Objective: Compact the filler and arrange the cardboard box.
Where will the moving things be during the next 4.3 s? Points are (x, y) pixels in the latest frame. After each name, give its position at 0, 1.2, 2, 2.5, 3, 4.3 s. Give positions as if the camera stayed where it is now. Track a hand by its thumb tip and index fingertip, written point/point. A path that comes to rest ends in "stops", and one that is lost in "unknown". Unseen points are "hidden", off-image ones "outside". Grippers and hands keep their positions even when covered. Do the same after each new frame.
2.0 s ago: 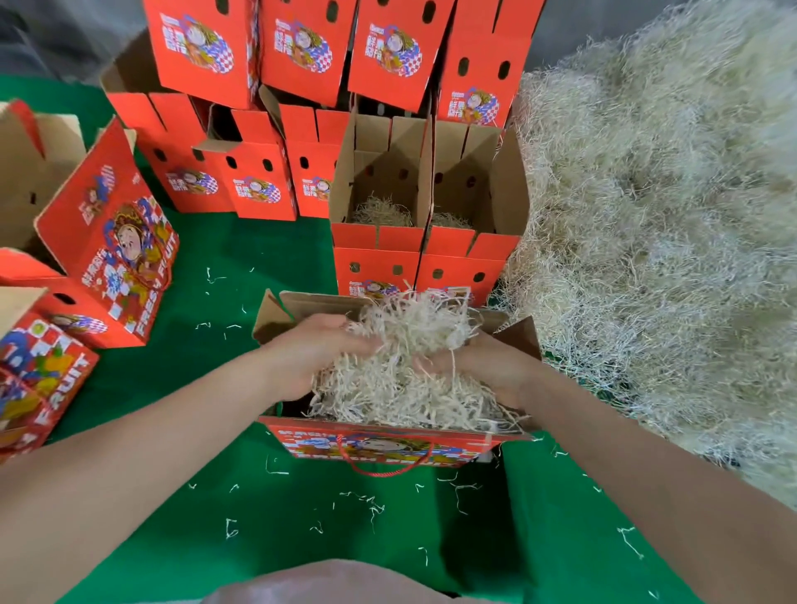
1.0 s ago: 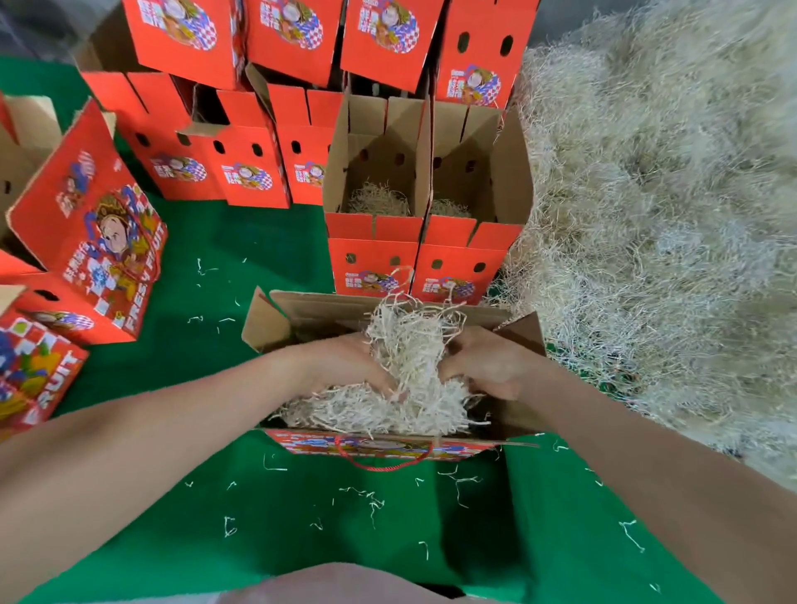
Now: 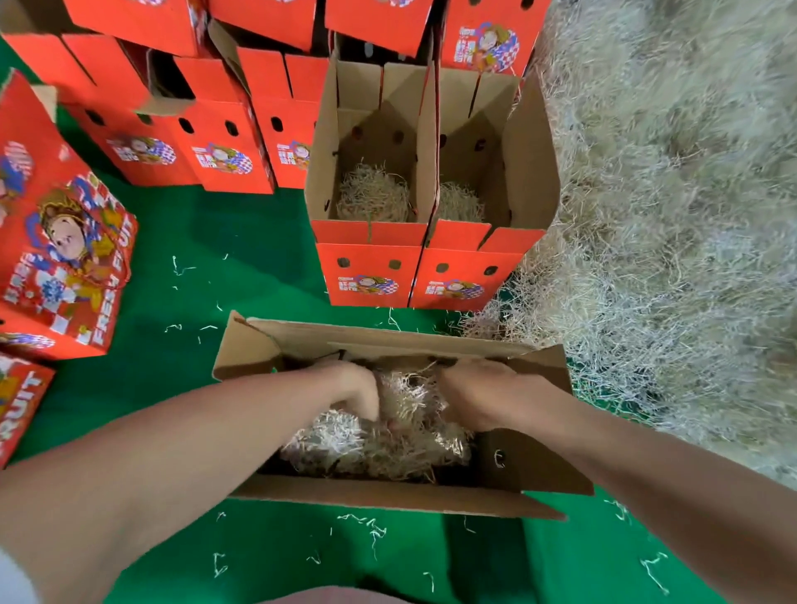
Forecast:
left hand: (369, 417)/(360, 412) (312, 419)/(317, 423) (301, 444)/(301, 434) (337, 451)/(344, 445) (357, 434)/(374, 419) (369, 417)/(380, 406)
right hand: (455, 409)/(443, 387) (436, 448)/(422, 441) (386, 435)/(345, 391) (436, 474)/(426, 466) (442, 460)/(431, 452) (432, 437)/(409, 410)

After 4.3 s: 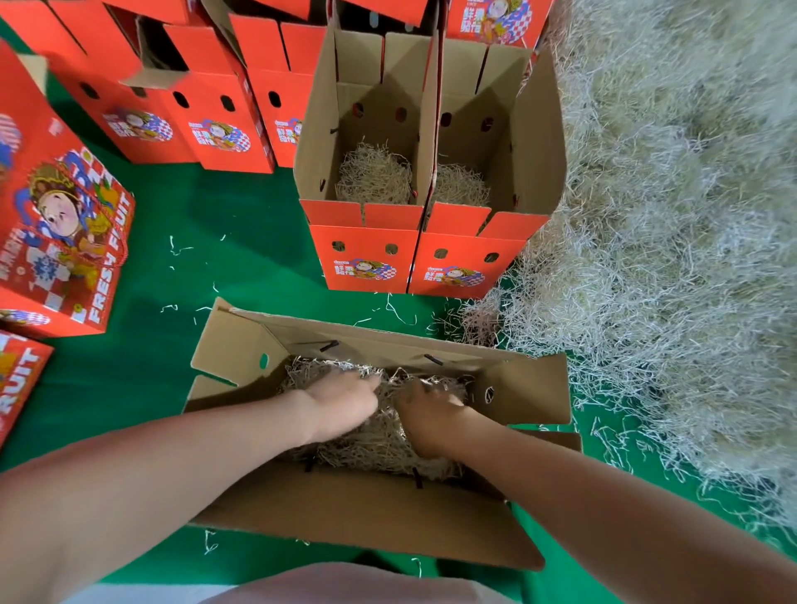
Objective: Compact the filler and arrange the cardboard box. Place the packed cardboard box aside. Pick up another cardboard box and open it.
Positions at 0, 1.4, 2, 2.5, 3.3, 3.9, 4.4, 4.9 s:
red cardboard fruit box: (380, 433) (254, 372) (188, 336) (222, 163) (234, 168) (246, 123) stops
bunch of pale shredded filler: (376, 423) (279, 357) (234, 324) (269, 162) (255, 161) (273, 167) stops
red cardboard fruit box: (52, 212) (52, 212) (52, 212) (52, 212) (52, 212) (73, 211) (192, 252) (334, 357)
left hand: (360, 404)/(373, 393) (143, 345)/(134, 308) (129, 395)/(103, 318) (136, 137)/(146, 90) outside/(5, 91) outside outside (257, 287)/(281, 240)
right hand: (424, 427)/(403, 398) (363, 302)/(382, 319) (273, 351)/(282, 316) (269, 201)/(285, 190) (187, 175)/(194, 120) outside (187, 199)/(186, 177) (434, 302)/(424, 282)

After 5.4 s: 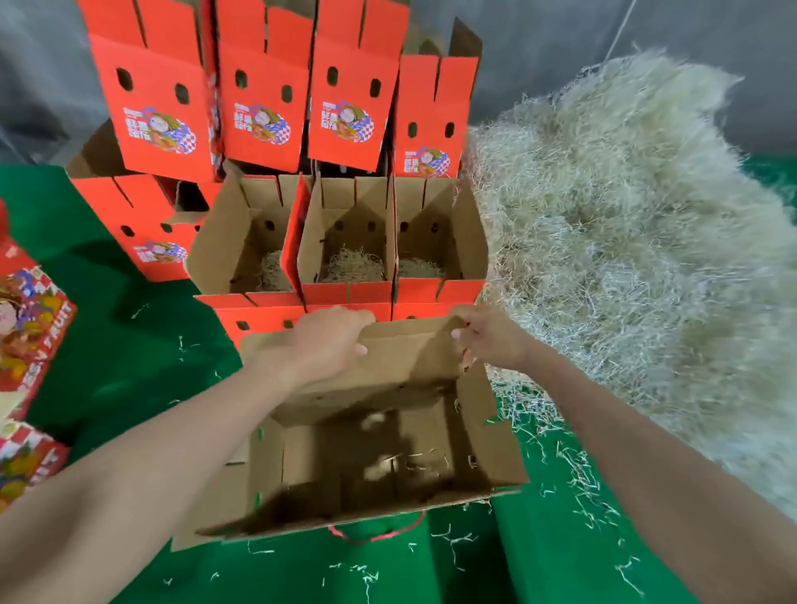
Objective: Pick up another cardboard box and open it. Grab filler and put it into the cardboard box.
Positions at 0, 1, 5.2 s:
red cardboard fruit box: (371, 430) (522, 313) (522, 313)
left hand: (363, 343)/(366, 322) (647, 291)/(641, 267) (587, 245)/(575, 227)
right hand: (455, 329)/(446, 332) (692, 314)/(705, 247) (652, 245)/(645, 234)

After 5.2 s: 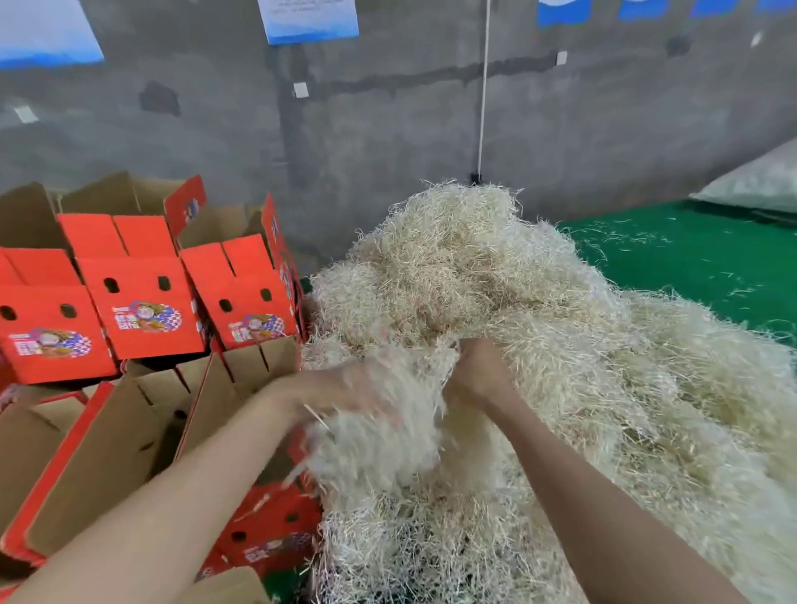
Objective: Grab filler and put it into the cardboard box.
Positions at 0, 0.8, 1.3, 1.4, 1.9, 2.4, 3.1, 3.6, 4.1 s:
bunch of pale shredded filler: (376, 421) (362, 323) (352, 340) (361, 341) (331, 346) (320, 313) (306, 301) (304, 294) (314, 309)
left hand: (375, 412)/(379, 381) (336, 313)/(328, 314) (307, 320)/(303, 322) (322, 321)/(336, 321) (273, 320)/(303, 316) (288, 291)/(315, 288) (258, 260)/(287, 257) (255, 256)/(291, 260) (269, 334)/(296, 344)
right hand: (467, 378)/(451, 372) (411, 377)/(430, 302) (442, 390)/(438, 370) (416, 366)/(433, 342) (454, 460)/(456, 416) (372, 391)/(363, 384) (459, 432)/(453, 402) (424, 405)/(423, 398) (340, 421)/(367, 356)

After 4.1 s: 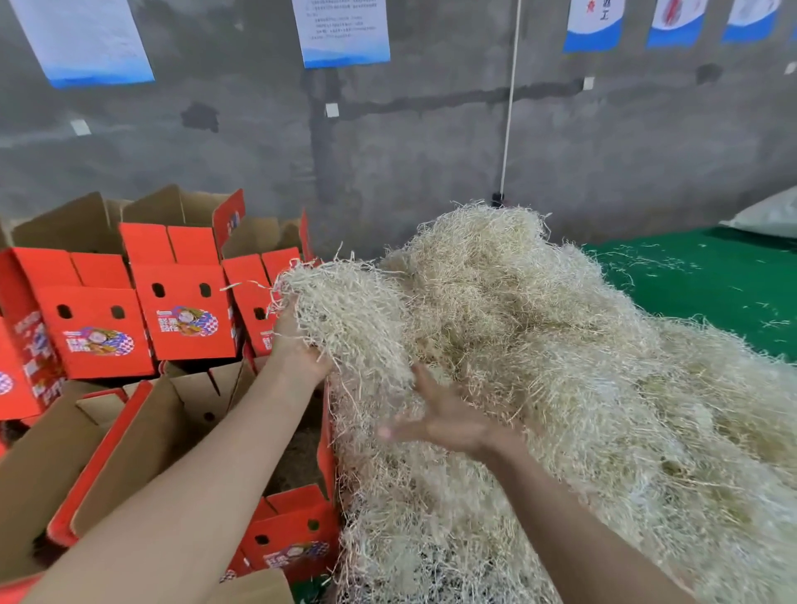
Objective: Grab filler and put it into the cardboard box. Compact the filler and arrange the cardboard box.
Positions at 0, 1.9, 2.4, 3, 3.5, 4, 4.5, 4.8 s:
bunch of pale shredded filler: (349, 321) outside outside outside outside outside outside outside
right hand: (373, 431)/(397, 369) outside outside outside outside outside outside outside

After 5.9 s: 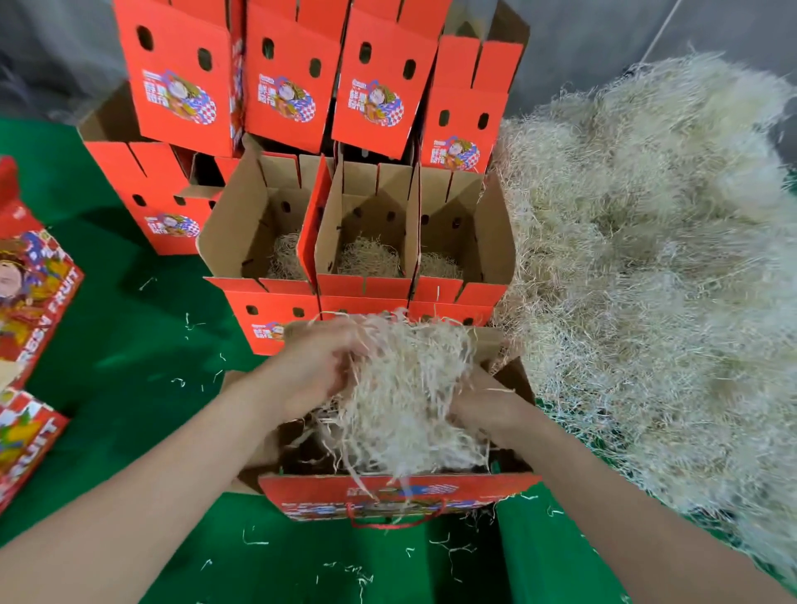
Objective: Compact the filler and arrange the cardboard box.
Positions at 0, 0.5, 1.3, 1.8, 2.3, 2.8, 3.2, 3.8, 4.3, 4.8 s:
bunch of pale shredded filler: (398, 396) (409, 395) (407, 390) (404, 400) (405, 411) (396, 412) (383, 409) (384, 401) (394, 417) (397, 447)
left hand: (376, 354)/(383, 338) (391, 395)/(378, 364) (350, 404)/(335, 357) (368, 392)/(332, 357) (377, 398)/(364, 375) (415, 389)/(395, 368) (359, 381)/(329, 348) (383, 394)/(364, 365) (334, 430)/(325, 412) (356, 436)/(346, 423)
right hand: (442, 412)/(422, 382) (445, 399)/(438, 386) (480, 373)/(473, 358) (461, 419)/(456, 411) (444, 395)/(440, 377) (414, 410)/(405, 402) (453, 436)/(434, 404) (466, 417)/(464, 377) (439, 416)/(452, 374) (461, 419)/(466, 429)

